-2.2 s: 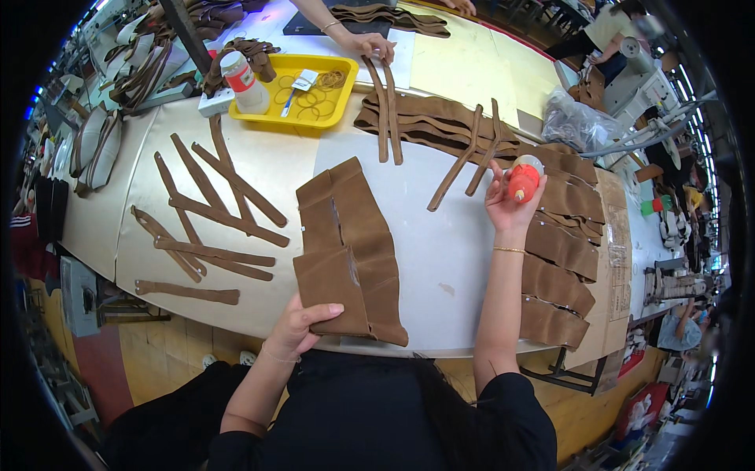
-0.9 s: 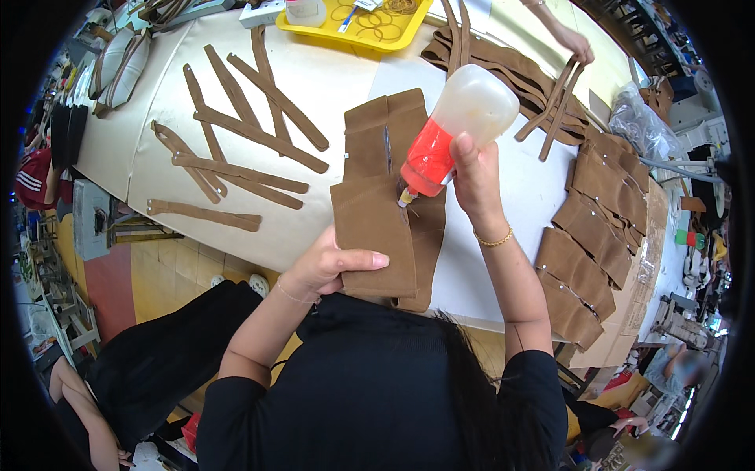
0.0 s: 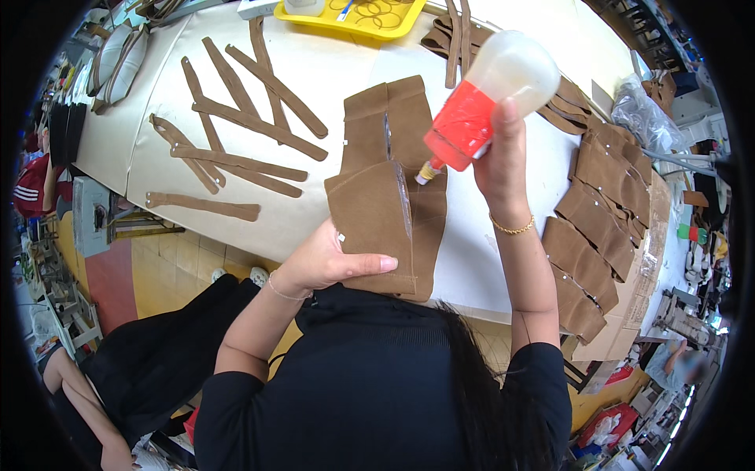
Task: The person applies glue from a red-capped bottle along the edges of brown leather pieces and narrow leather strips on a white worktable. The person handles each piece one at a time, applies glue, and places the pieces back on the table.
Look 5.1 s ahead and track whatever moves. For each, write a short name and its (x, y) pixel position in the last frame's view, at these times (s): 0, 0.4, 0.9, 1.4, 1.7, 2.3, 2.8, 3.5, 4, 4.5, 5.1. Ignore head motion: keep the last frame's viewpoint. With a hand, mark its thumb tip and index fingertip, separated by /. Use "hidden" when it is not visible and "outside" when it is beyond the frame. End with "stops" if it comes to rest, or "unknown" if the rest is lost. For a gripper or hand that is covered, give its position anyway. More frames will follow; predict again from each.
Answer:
red-capped glue bottle: (487, 104) (459, 109) (461, 155) (459, 178) (531, 130) (441, 87) (452, 90) (593, 123) (550, 144) (605, 104) (644, 87)
wide brown leather loop: (369, 198) (371, 200) (371, 197) (370, 199) (366, 202) (338, 211) (181, 196) (608, 6) outside (465, 1) (560, 65)
left hand: (394, 264)/(395, 207) (396, 264)/(397, 203) (396, 259)/(397, 194) (399, 256)/(397, 191) (386, 258)/(388, 201) (307, 240)/(330, 195) (73, 94)/(148, 57) unknown
right hand: (510, 97)/(462, 91) (458, 108)/(435, 102) (461, 169)/(434, 149) (454, 223)/(433, 157) (566, 126)/(500, 125) (461, 64)/(431, 73) (477, 69)/(441, 77) (623, 138)/(571, 92) (576, 143)/(543, 138) (630, 116)/(597, 83) (657, 86)/(639, 78)

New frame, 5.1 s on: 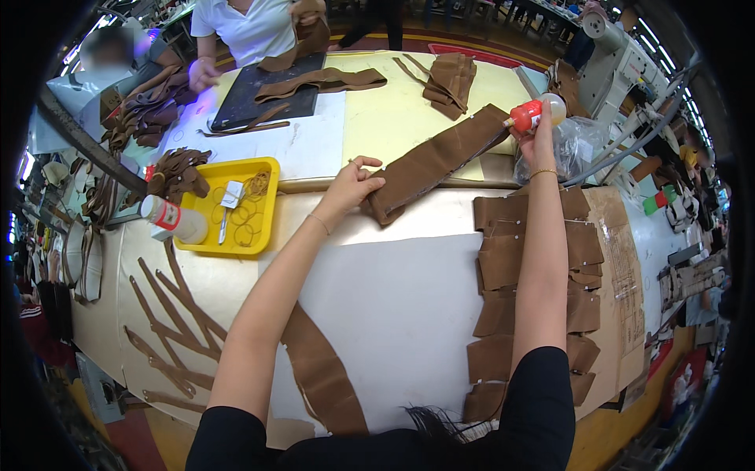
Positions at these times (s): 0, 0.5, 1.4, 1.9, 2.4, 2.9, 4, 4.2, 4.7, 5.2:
red-capped glue bottle: (536, 114) (535, 95) (554, 111) (416, 205) (426, 249) (429, 247) (434, 249) (431, 255) hidden hidden
wide brown leather loop: (439, 161) (448, 159) (404, 216) stops
wide brown leather loop: (321, 371) (321, 371) (321, 371) (321, 371) (329, 378) (329, 376) (340, 374) (341, 368) stops
left hand: (382, 182)/(378, 170) (395, 186)/(391, 175) (271, 279)/(271, 275) (297, 309)/(274, 302) (291, 301)/(283, 305) (307, 308)/(294, 312) (340, 314)/(325, 315) (338, 306)/(324, 304) (328, 290)/(323, 298) (321, 295)/(318, 304)
right hand: (547, 102)/(527, 106) (536, 82)/(527, 98) (569, 104)/(537, 102) (436, 188)/(398, 204) (447, 226)/(412, 240) (450, 230)/(413, 243) (451, 231)/(418, 242) (456, 232)/(424, 247) (458, 230)/(428, 243) (463, 226)/(434, 241)

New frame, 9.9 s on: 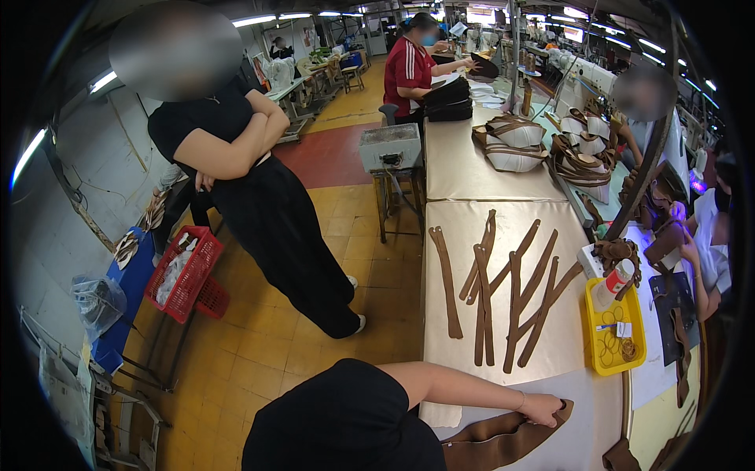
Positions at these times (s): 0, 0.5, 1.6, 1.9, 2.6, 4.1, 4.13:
left hand: (549, 423)/(545, 417) (548, 423)/(545, 417) (550, 417)/(544, 413) (550, 416)/(544, 411) (564, 407)/(571, 400) (570, 393)/(573, 399) (570, 393)/(572, 398)
right hand: outside outside outside/(573, 469) outside/(571, 467) outside stops

